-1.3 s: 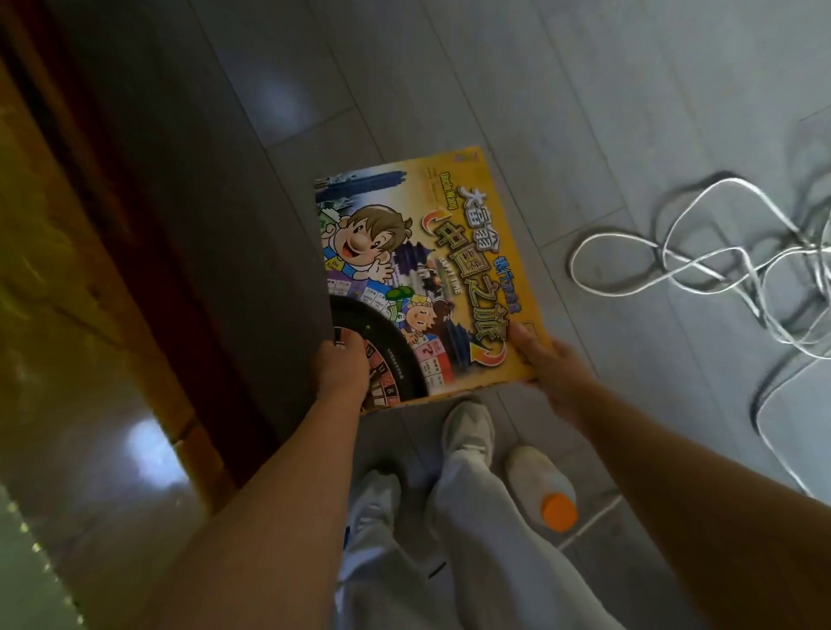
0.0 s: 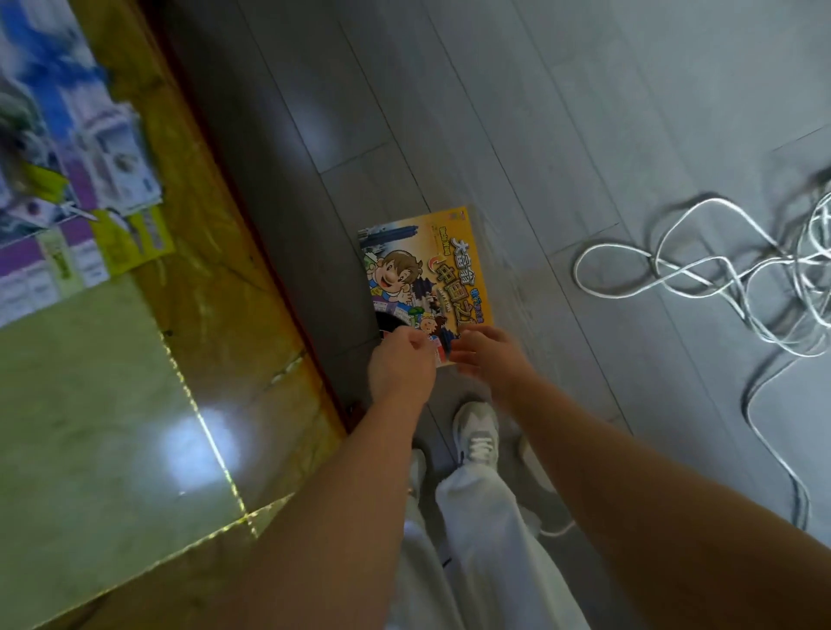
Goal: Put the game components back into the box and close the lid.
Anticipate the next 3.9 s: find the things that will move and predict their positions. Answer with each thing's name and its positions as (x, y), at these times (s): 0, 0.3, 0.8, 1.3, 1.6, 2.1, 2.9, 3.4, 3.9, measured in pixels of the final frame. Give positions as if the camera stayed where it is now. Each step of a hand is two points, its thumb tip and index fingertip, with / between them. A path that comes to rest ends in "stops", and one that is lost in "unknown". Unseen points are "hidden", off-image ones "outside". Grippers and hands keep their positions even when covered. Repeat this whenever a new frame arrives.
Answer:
left hand: (423, 333)/(423, 335) (283, 391)/(270, 369) (153, 533)/(176, 504) outside outside outside outside outside outside
right hand: (463, 337)/(454, 334) (341, 361)/(323, 371) (249, 505)/(243, 457) outside outside outside outside outside outside

